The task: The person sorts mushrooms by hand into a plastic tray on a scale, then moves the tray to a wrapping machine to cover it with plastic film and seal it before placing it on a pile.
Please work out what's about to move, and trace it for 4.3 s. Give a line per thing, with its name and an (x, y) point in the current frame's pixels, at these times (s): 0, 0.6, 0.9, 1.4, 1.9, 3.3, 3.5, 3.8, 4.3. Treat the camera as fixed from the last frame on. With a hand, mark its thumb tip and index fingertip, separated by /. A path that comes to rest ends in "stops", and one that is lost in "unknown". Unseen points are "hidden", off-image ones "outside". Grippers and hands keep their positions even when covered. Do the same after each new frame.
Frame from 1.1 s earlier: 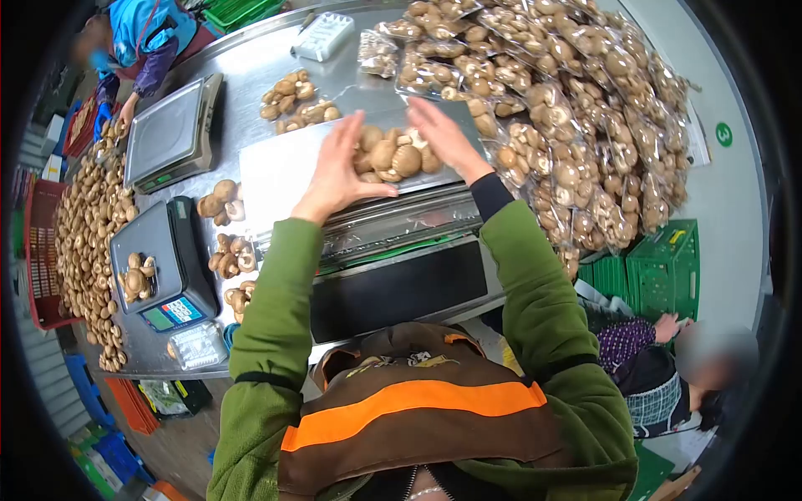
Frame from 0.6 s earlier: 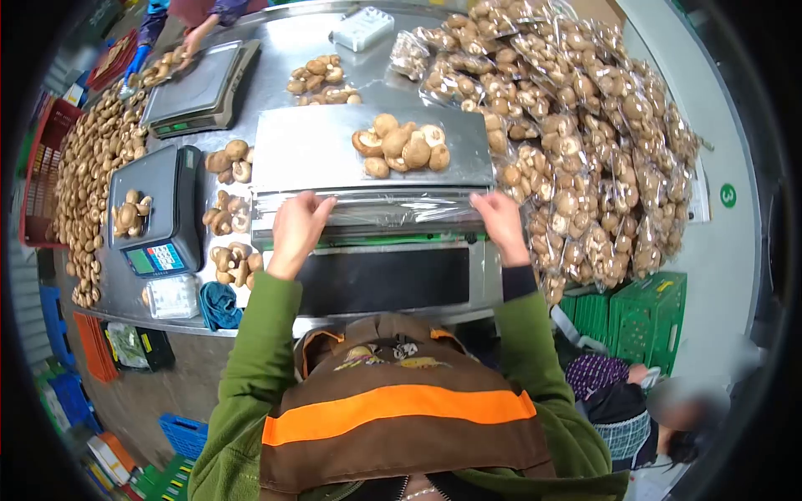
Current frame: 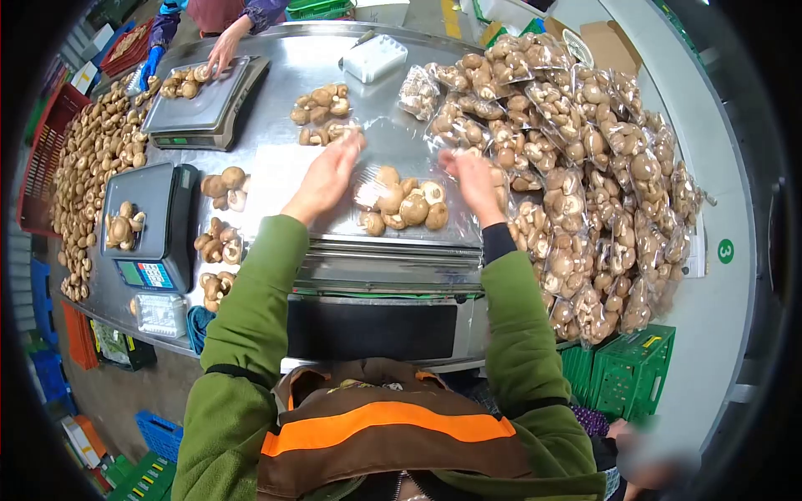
clear tray of brown mushrooms: (401, 203) (398, 203) (394, 208) (401, 281) (389, 358) (473, 356) (531, 301) hidden hidden
clear tray of brown mushrooms: (184, 84) (184, 84) (184, 84) (184, 84) (184, 84) (184, 84) (184, 84) (184, 84) (298, 169)
clear plastic wrapping film: (401, 169) (397, 201) (393, 208) (401, 285) (390, 361) (477, 360) (533, 302) hidden hidden
left hand: (356, 151)/(360, 140) (375, 220)/(361, 175) (367, 221)/(352, 179) (339, 253)/(336, 264) (343, 317)/(328, 321) (397, 364)/(426, 392) (405, 364)/(420, 372) (293, 251)/(262, 223) (314, 198)/(268, 147)
right hand: (465, 151)/(448, 155) (446, 189)/(448, 208) (452, 204)/(448, 217) (474, 289)/(462, 300) (451, 374)/(449, 380) (497, 386)/(496, 369) (541, 325)/(545, 319) (500, 226)/(503, 220) (288, 142)/(292, 130)

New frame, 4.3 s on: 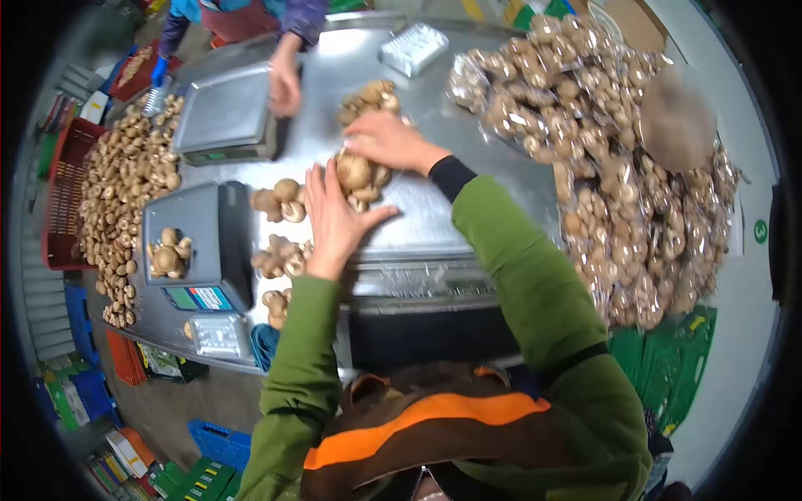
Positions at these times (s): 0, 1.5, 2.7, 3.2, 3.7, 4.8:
clear tray of brown mushrooms: (360, 175) (485, 215) (486, 312) (469, 371) (466, 441) hidden
clear plastic wrapping film: (420, 278) (483, 186) (485, 308) (466, 368) (452, 429) hidden
left hand: (391, 211)/(333, 160) (429, 160)/(432, 151) (422, 281)/(411, 294) (430, 334)/(414, 339) (432, 393)/(450, 385) (310, 197)/(321, 188)
right hand: (354, 152)/(354, 138) (542, 150)/(527, 153) (539, 304)/(533, 313) (520, 371)/(520, 377) (461, 437)/(462, 416) (583, 193)/(584, 185)

